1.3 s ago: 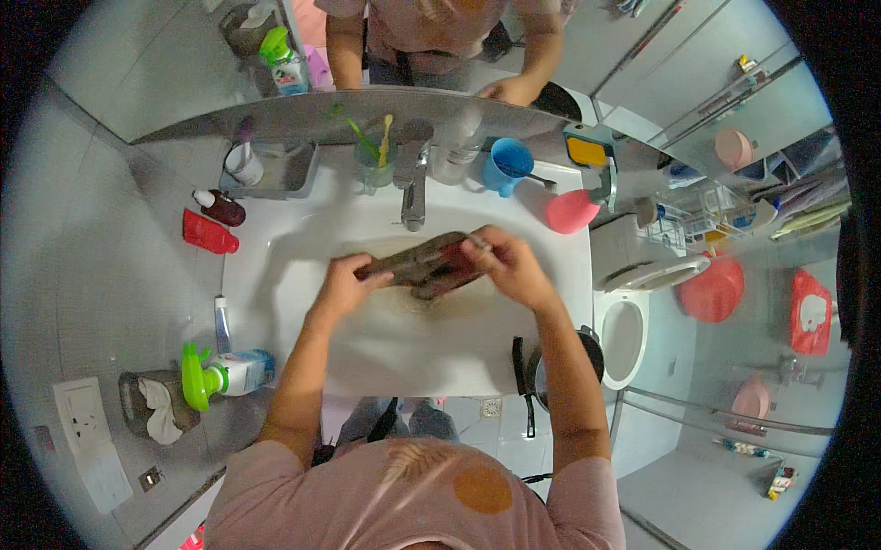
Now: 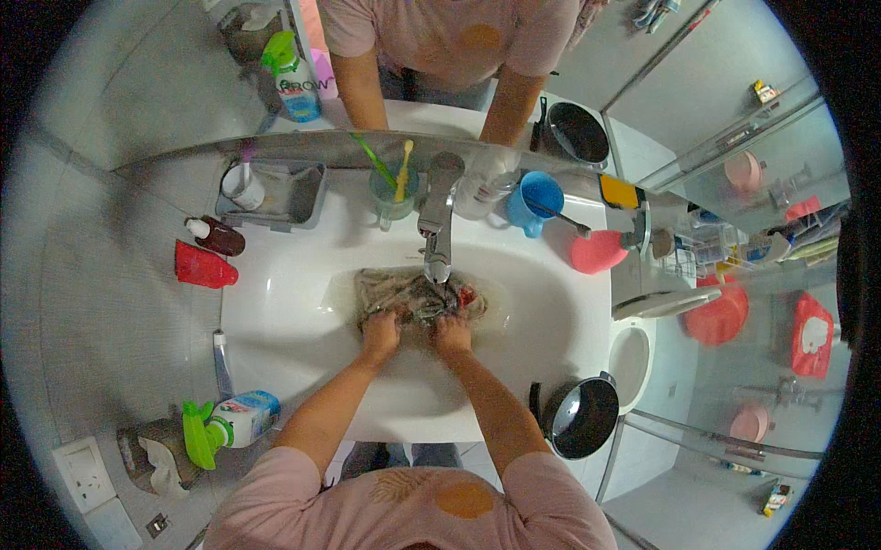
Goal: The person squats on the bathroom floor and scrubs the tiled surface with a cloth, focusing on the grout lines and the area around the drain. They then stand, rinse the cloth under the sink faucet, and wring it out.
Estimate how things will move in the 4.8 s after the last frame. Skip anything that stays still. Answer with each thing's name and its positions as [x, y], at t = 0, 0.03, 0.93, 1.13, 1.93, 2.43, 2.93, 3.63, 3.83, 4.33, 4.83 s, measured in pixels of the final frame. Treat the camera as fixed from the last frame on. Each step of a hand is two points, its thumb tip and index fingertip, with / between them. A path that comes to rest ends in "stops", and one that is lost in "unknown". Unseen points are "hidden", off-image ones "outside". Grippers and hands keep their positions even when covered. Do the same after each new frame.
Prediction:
gray-brown cloth with red patch: [417, 296] [415, 296] [407, 320] [409, 305] [395, 312] [427, 321] [401, 314] [410, 319] [430, 312] [430, 321] [392, 315]
left hand: [401, 319]/[401, 316] [400, 319]/[400, 316] [403, 326]/[416, 311] [360, 296]/[357, 281] [395, 282]/[418, 294] [393, 297]/[392, 297] [389, 298]/[395, 294] [391, 303]/[382, 292] [405, 323]/[414, 289] [413, 326]/[415, 309] [378, 278]/[386, 280]
right hand: [438, 328]/[444, 317] [435, 325]/[441, 319] [410, 341]/[419, 293] [441, 318]/[448, 292] [368, 341]/[382, 327] [441, 304]/[454, 293] [412, 325]/[416, 306] [437, 306]/[447, 295] [428, 336]/[434, 312] [437, 312]/[435, 294] [419, 307]/[389, 314]

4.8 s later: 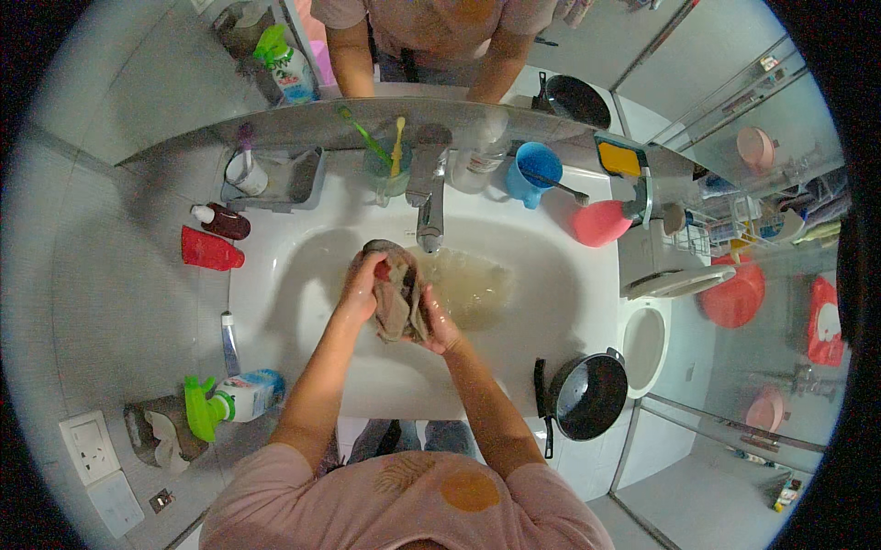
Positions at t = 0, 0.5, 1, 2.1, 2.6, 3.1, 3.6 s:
gray-brown cloth with red patch: [398, 293] [401, 307] [403, 287] [473, 328] [443, 320] [429, 347] [421, 349]
left hand: [383, 256]/[391, 258] [356, 281]/[406, 287] [409, 262]/[410, 261] [488, 262]/[503, 259] [463, 285]/[465, 281] [422, 293]/[420, 268] [428, 296]/[430, 269]
right hand: [424, 284]/[396, 293] [413, 312]/[384, 309] [381, 314]/[392, 321] [466, 330]/[448, 346] [428, 327]/[432, 323] [450, 361]/[461, 347] [440, 365]/[451, 353]

